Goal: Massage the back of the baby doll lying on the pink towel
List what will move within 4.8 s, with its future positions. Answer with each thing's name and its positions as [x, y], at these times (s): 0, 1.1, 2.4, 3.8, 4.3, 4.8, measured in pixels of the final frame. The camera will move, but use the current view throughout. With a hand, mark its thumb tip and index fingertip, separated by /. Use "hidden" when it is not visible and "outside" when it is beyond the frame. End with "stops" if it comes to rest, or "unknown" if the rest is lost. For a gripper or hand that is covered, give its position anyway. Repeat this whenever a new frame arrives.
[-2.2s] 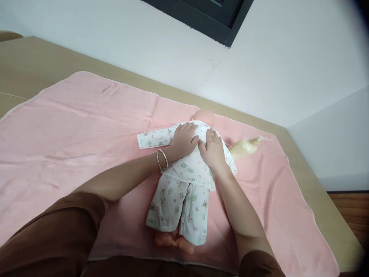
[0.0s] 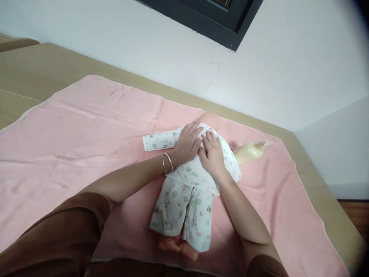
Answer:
left hand: [200, 138]/[203, 129] [203, 137]/[206, 129] [245, 136]/[256, 143] unknown
right hand: [203, 147]/[202, 135] [200, 150]/[203, 137] [258, 148]/[252, 144] [187, 195]/[179, 177] [196, 196]/[192, 175] [184, 190]/[206, 151]

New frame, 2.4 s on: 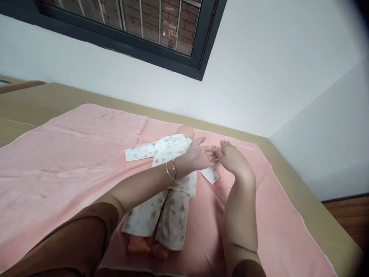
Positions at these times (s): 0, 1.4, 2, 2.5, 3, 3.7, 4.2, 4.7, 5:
right hand: [218, 148]/[216, 146] [154, 190]/[148, 176] [160, 189]/[157, 171] [146, 181]/[159, 147] [163, 172]/[163, 146] [163, 184]/[156, 155] [160, 187]/[149, 169] [158, 191]/[149, 180] [170, 158]/[168, 151]

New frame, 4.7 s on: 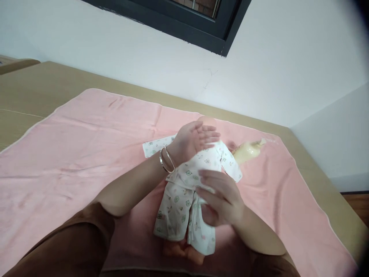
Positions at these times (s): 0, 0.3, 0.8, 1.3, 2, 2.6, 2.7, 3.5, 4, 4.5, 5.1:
left hand: [203, 122]/[214, 130] [195, 127]/[198, 132] [197, 135]/[201, 135] [198, 138]/[201, 135] [201, 142]/[198, 132] [203, 143]/[205, 139] [203, 143]/[204, 135] stops
right hand: [199, 205]/[191, 196] [195, 156]/[191, 147] [197, 154]/[195, 141] [199, 153]/[200, 140] [204, 145]/[210, 136] [206, 147]/[209, 139] [206, 146]/[209, 136] stops

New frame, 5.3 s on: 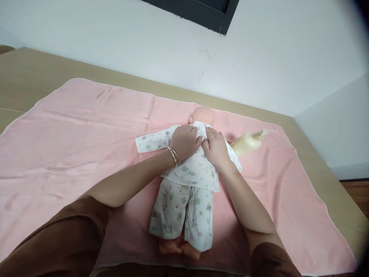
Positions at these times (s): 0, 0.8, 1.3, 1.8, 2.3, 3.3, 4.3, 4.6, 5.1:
left hand: [200, 136]/[197, 134] [199, 137]/[195, 137] [198, 136]/[195, 130] [197, 135]/[195, 129] [200, 136]/[199, 134] [199, 134]/[199, 132] [190, 125]/[194, 121] [195, 130]/[192, 124] [193, 126]/[188, 127]
right hand: [205, 140]/[204, 128] [205, 138]/[202, 132] [203, 137]/[204, 128] [204, 136]/[204, 127] [205, 139]/[200, 132] [203, 139]/[203, 130] [195, 144]/[195, 131] [197, 142]/[199, 129] [216, 147]/[213, 129]

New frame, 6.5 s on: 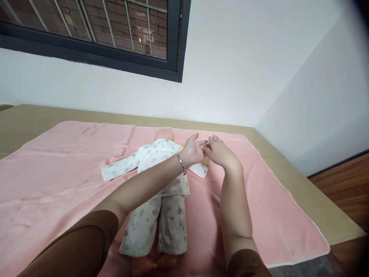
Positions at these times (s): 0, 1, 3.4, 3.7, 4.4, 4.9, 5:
left hand: [199, 134]/[209, 139] [143, 151]/[159, 148] [133, 129]/[154, 128] unknown
right hand: [208, 147]/[206, 142] [204, 141]/[209, 140] [98, 209]/[98, 162] [138, 163]/[139, 139] [154, 155]/[155, 145] [159, 152]/[161, 145] [161, 153]/[163, 144]

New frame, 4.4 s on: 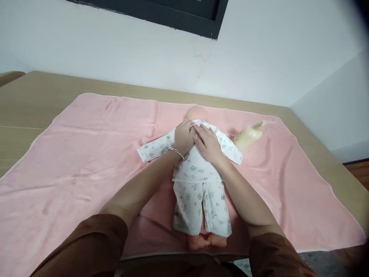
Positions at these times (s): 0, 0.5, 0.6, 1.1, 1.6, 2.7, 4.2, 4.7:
left hand: [193, 127]/[196, 126] [192, 128]/[196, 126] [192, 128]/[195, 126] [189, 126]/[193, 126] [188, 127]/[192, 128] [200, 133]/[201, 129] [199, 134]/[200, 131] [197, 133]/[197, 127]
right hand: [194, 138]/[191, 126] [196, 135]/[195, 125] [198, 135]/[198, 125] [195, 143]/[192, 130] [194, 144]/[188, 134] [203, 134]/[203, 125] [208, 134]/[203, 130] [207, 134]/[204, 126]

